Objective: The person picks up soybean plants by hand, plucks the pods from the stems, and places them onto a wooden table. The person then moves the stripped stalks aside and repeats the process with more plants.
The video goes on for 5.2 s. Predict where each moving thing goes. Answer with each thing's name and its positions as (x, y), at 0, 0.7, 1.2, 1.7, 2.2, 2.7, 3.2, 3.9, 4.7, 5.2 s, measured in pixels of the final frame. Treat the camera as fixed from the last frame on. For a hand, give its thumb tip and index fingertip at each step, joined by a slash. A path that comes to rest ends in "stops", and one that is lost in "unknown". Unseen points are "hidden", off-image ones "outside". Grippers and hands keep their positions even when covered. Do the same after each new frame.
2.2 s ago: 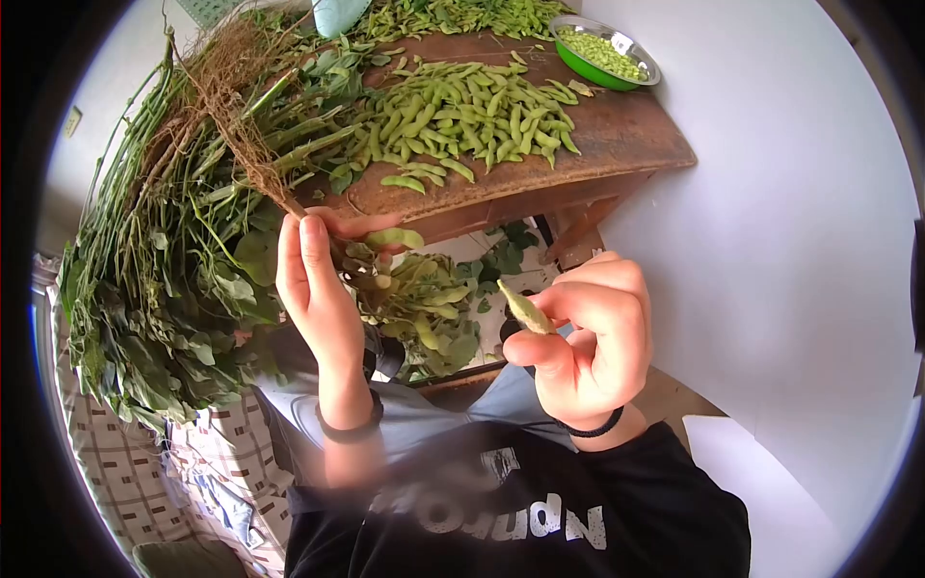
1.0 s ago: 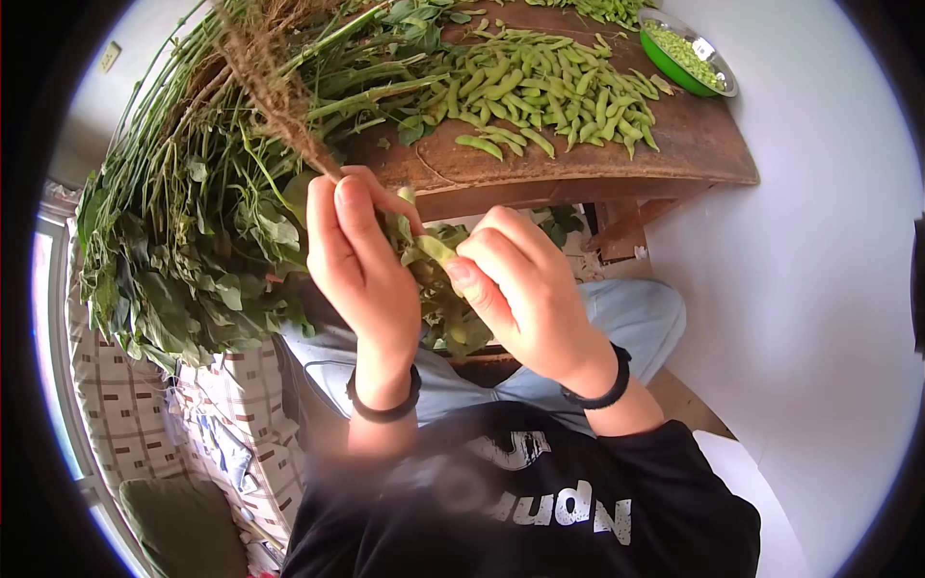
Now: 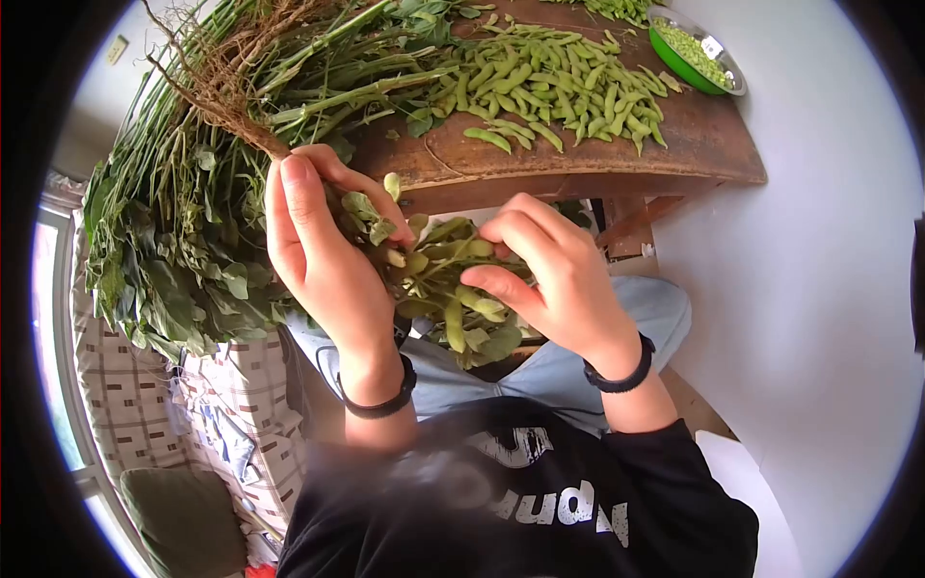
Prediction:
leafy soybean plant with roots: (379, 243) (342, 206) (341, 266) (324, 273) (352, 270) (310, 280) (304, 276) (313, 283) (315, 279) (314, 266)
green soybean pod: hidden hidden hidden hidden (434, 306) (483, 336) hidden hidden hidden hidden
left hand: (286, 161)/(340, 171) (226, 140)/(292, 140) (173, 242)/(292, 229) (152, 222)/(208, 226) (210, 208)/(305, 222) (143, 252)/(212, 249) (154, 227)/(240, 230) (159, 227)/(242, 241) (184, 220)/(266, 239) (174, 219)/(234, 227)
right hand: (466, 274)/(496, 248) (846, 408)/(822, 374) (450, 240)/(462, 177) (597, 312)/(607, 305) (433, 239)/(434, 186) (501, 354)/(516, 331) (678, 54)/(677, 31) (398, 310)/(409, 269) (399, 270)/(385, 256) (666, 138)/(678, 123)

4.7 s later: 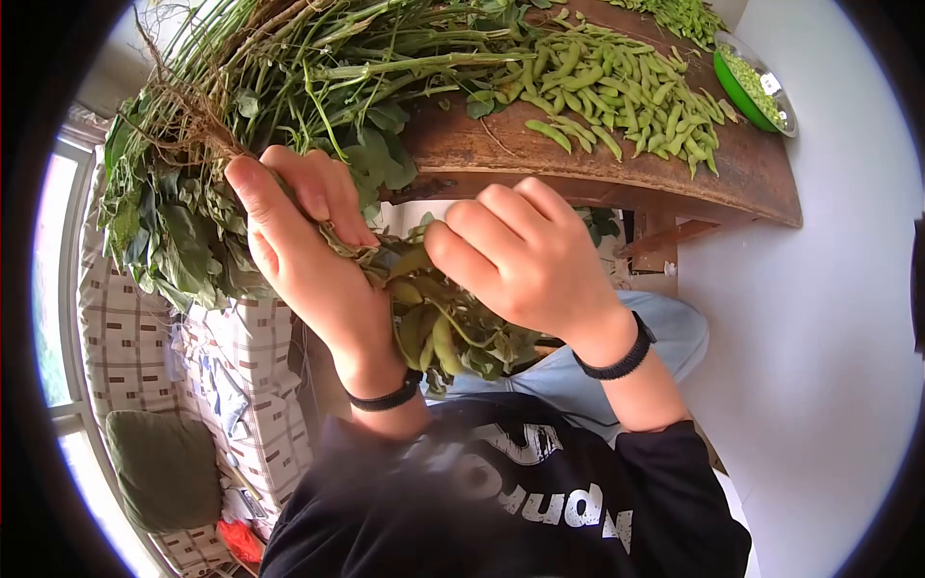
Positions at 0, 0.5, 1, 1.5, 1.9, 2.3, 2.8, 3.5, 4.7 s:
leafy soybean plant with roots: (369, 257) (361, 240) (361, 246) (350, 279) (376, 308) (389, 325) (362, 281) (337, 291) (371, 317)
left hand: (222, 169)/(316, 204) (207, 166)/(276, 184) (191, 183)/(266, 191) (142, 217)/(215, 226) (156, 215)/(227, 242) (187, 213)/(264, 248) (166, 207)/(233, 226) (122, 264)/(168, 271) (136, 259)/(199, 304)
right hand: (450, 257)/(440, 241) (743, 181)/(756, 169) (467, 330)/(483, 321) (581, 177)/(611, 137) (477, 300)/(471, 278) (485, 354)/(492, 332) (641, 131)/(670, 103) (556, 345)/(572, 325) (559, 370)/(580, 344)

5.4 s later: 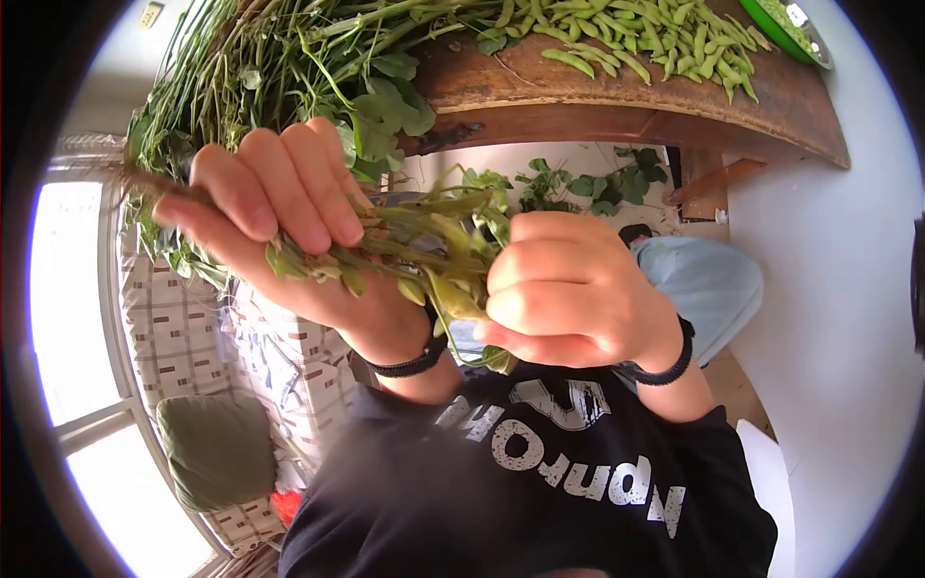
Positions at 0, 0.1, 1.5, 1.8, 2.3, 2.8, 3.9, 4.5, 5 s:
leafy soybean plant with roots: (379, 246) (374, 234) (349, 250) (345, 275) (300, 292) (322, 287) (358, 274) (327, 297) (357, 283)
green soybean pod: (457, 299) (516, 293) hidden hidden hidden hidden hidden hidden hidden
left hand: (154, 226)/(256, 228) (163, 211)/(246, 207) (161, 233)/(238, 239) (169, 219)/(230, 243) (115, 286)/(170, 316) (132, 279)/(212, 322) (177, 189)/(232, 236) (113, 303)/(178, 342) (136, 265)/(206, 295)
right hand: (491, 344)/(517, 324) (520, 371)/(548, 341) (453, 221)/(481, 175) (498, 291)/(525, 274) (652, 202)/(662, 192) (438, 256)/(387, 231) (451, 261)/(432, 221) (601, 103)/(611, 85) (479, 251)/(438, 239)

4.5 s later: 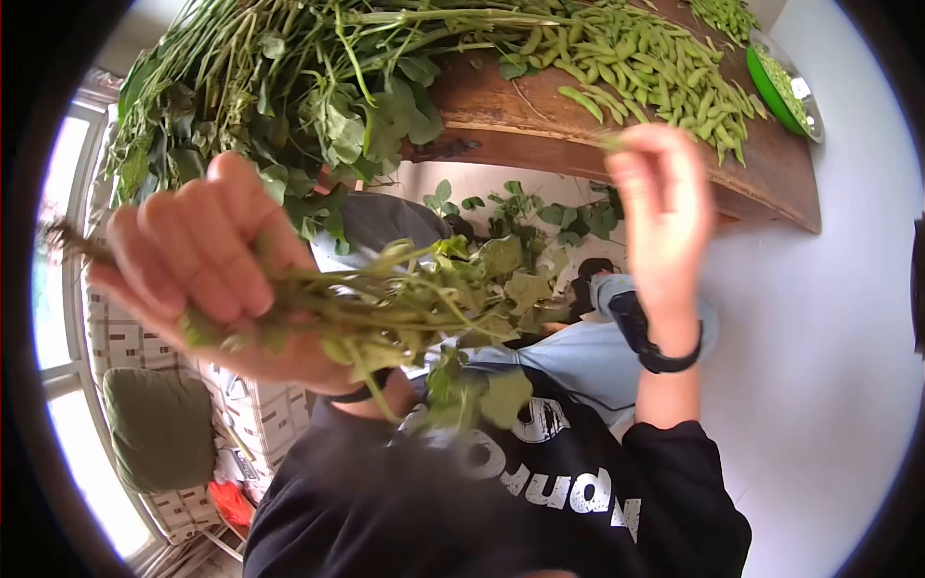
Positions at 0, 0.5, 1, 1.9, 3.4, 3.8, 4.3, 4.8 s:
leafy soybean plant with roots: (347, 303) (381, 294) (382, 308) (387, 301) (410, 257) (414, 257) (420, 272) (433, 231)
left hand: (96, 273)/(168, 332) (128, 230)/(214, 283) (136, 218)/(219, 277) (187, 165)/(257, 231) (227, 141)/(329, 187) (264, 144)/(349, 204) (233, 157)/(302, 209) (279, 155)/(379, 148)
right hand: (620, 157)/(633, 143) (489, 276)/(455, 259) (462, 305)/(448, 286) (479, 293)/(458, 281) (826, 262)/(790, 207) (629, 191)/(626, 166) (646, 93)/(666, 70) (495, 279)/(513, 249)

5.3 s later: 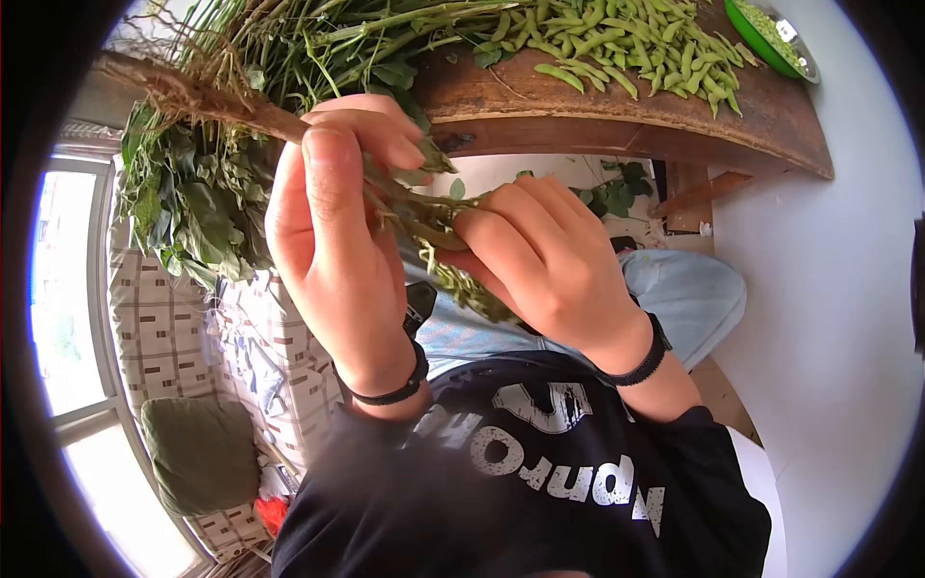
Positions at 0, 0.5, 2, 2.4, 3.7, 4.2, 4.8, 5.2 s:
leafy soybean plant with roots: (397, 202) (352, 222) (343, 253) (355, 241) (348, 292) (322, 334) (330, 329) (355, 322)
left hand: (297, 136)/(375, 138) (176, 173)/(242, 178) (191, 190)/(253, 220) (161, 223)/(202, 224) (138, 259)/(184, 264) (120, 270)/(164, 306) (146, 245)/(193, 285) (149, 243)/(191, 279)
right hand: (458, 260)/(466, 224) (686, 418)/(689, 353) (442, 288)/(432, 275) (476, 342)/(493, 333) (490, 293)/(478, 273) outside (439, 278)/(395, 280) (496, 274)/(480, 266)

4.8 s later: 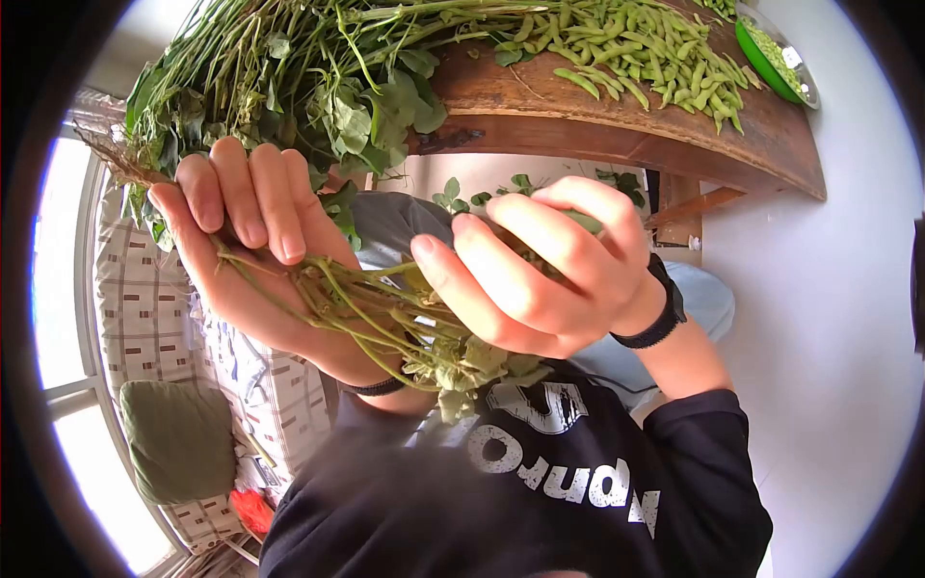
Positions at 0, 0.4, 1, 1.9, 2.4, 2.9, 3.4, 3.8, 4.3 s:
leafy soybean plant with roots: (354, 296) (376, 294) (348, 305) (353, 250) (417, 186) (473, 206) (467, 195) (433, 214) (434, 201)
left hand: (159, 187)/(207, 236) (160, 189)/(202, 233) (136, 215)/(168, 264) (152, 241)/(182, 245) (258, 121)/(296, 95) (420, 122)/(418, 106) (408, 116)/(402, 110) (336, 136)/(377, 135) (365, 138)/(379, 126)
right hand: (469, 252)/(430, 249) (522, 254)/(512, 242) (488, 168)/(444, 136) unknown

